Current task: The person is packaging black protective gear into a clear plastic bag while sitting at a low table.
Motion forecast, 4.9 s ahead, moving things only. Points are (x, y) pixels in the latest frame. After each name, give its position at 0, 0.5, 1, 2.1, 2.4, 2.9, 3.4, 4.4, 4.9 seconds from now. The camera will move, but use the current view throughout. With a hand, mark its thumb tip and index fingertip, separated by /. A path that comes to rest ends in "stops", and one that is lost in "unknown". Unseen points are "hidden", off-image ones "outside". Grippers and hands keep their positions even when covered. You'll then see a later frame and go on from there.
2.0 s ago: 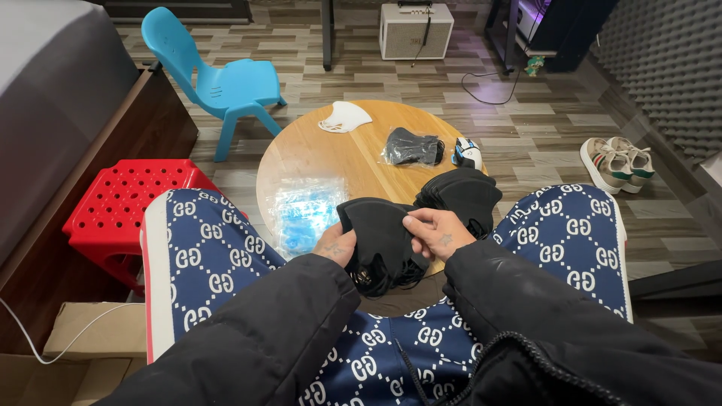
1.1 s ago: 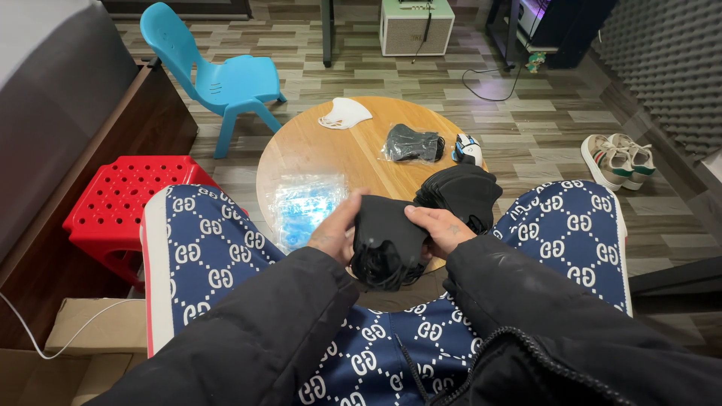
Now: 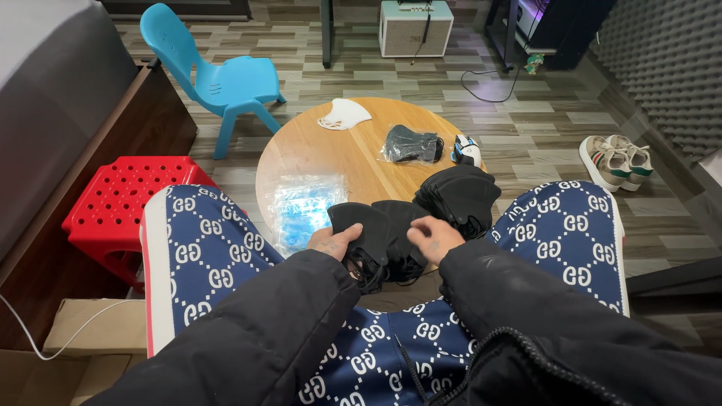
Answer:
stack of black face masks: (361, 235) (362, 233) (362, 235) (364, 222) (377, 228) (380, 230) (384, 237) (383, 240) (354, 229)
left hand: (355, 226)/(341, 232) (359, 221)/(342, 228) (359, 224)/(341, 229) (347, 211)/(334, 217) (365, 217)/(355, 217) (359, 180)/(363, 206) (385, 214)/(375, 219) (386, 223)/(375, 229) (355, 214)/(335, 220)
right hand: (408, 231)/(413, 226) (403, 257)/(408, 241) (411, 251)/(416, 243) (415, 210)/(414, 202) (411, 210)/(414, 205) (412, 212)/(411, 210) (402, 209)/(402, 215) (405, 211)/(401, 221) (414, 248)/(414, 239)

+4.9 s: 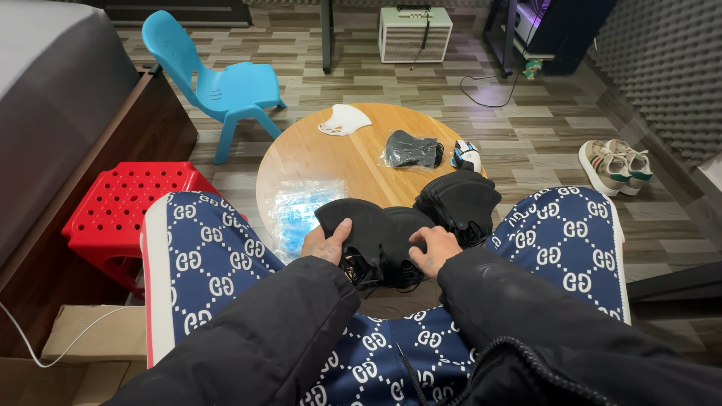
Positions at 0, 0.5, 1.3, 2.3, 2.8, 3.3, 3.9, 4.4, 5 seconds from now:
stack of black face masks: (354, 232) (357, 233) (360, 234) (370, 237) (382, 240) (385, 244) (387, 241) (357, 236) (363, 235)
left hand: (355, 217)/(335, 224) (355, 219)/(333, 225) (356, 218)/(333, 225) (360, 223)/(349, 230) (372, 191)/(363, 216) (372, 210)/(366, 218) (353, 199)/(367, 206) (360, 224)/(339, 231) (361, 222)/(339, 227)
right hand: (414, 251)/(414, 242) (403, 271)/(407, 248) (413, 261)/(416, 251) (409, 229)/(408, 222) (408, 227)/(410, 223) (404, 219)/(400, 224) (406, 214)/(402, 223) (410, 232)/(414, 234) (404, 258)/(410, 244)

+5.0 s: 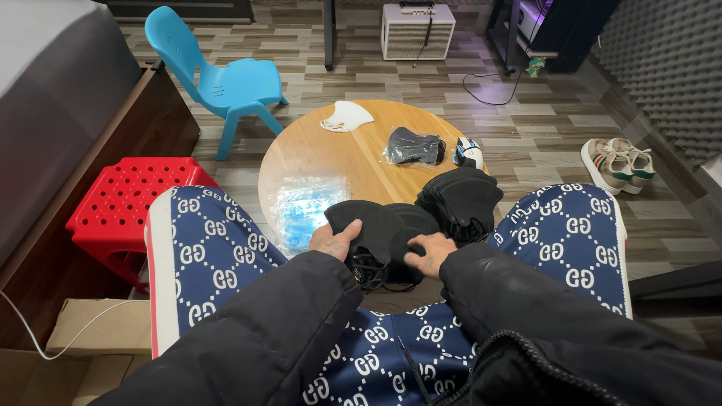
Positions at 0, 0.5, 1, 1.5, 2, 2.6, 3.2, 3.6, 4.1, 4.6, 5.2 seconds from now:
stack of black face masks: (365, 232) (364, 231) (349, 225) (386, 239) (389, 241) (402, 240) (402, 231) (405, 230) (403, 231) (403, 225) (407, 222)
left hand: (363, 219)/(341, 224) (363, 219)/(337, 224) (349, 209)/(322, 217) (377, 226)/(366, 226) (389, 204)/(371, 220) (371, 228)/(363, 221) (351, 267)/(339, 248) (323, 247)/(298, 234) (316, 249)/(296, 243) (314, 244)/(301, 243) (336, 215)/(325, 209)
right hand: (407, 255)/(412, 242) (421, 248)/(425, 243) (450, 215)/(448, 216) (417, 224)/(421, 223) (413, 214)/(418, 213) (412, 208)/(415, 210) (414, 224)/(422, 224) (421, 223)/(427, 224) (416, 224)/(421, 225) (410, 219)/(417, 218) (418, 213)/(427, 214)

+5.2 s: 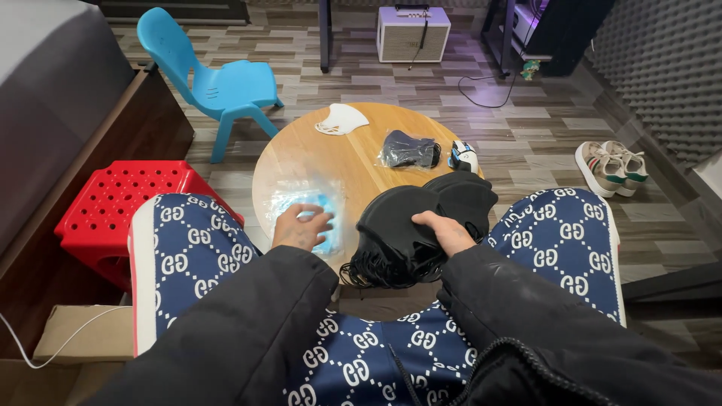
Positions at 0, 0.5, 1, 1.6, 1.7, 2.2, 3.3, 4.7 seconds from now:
stack of black face masks: (398, 223) (400, 227) (404, 218) (407, 199) (404, 204) (395, 221) (377, 209) (637, 168)
clear plastic bag: (307, 226) (338, 239) (359, 242) (377, 249) (376, 249) (374, 246) (379, 207) (627, 169)
left hand: (328, 216)/(317, 210) (348, 216)/(348, 220) (342, 210)/(339, 209) (367, 231)/(365, 221) (374, 234)/(370, 221) (378, 225)/(370, 212) (362, 192)/(350, 193) (384, 228)/(384, 227)
right hand: (408, 214)/(419, 215) (400, 221)/(419, 221) (413, 218)/(414, 207) (415, 195)/(410, 185) (410, 204)/(406, 193) (402, 221)/(399, 212) (419, 185)/(419, 184) (699, 212)/(681, 177)

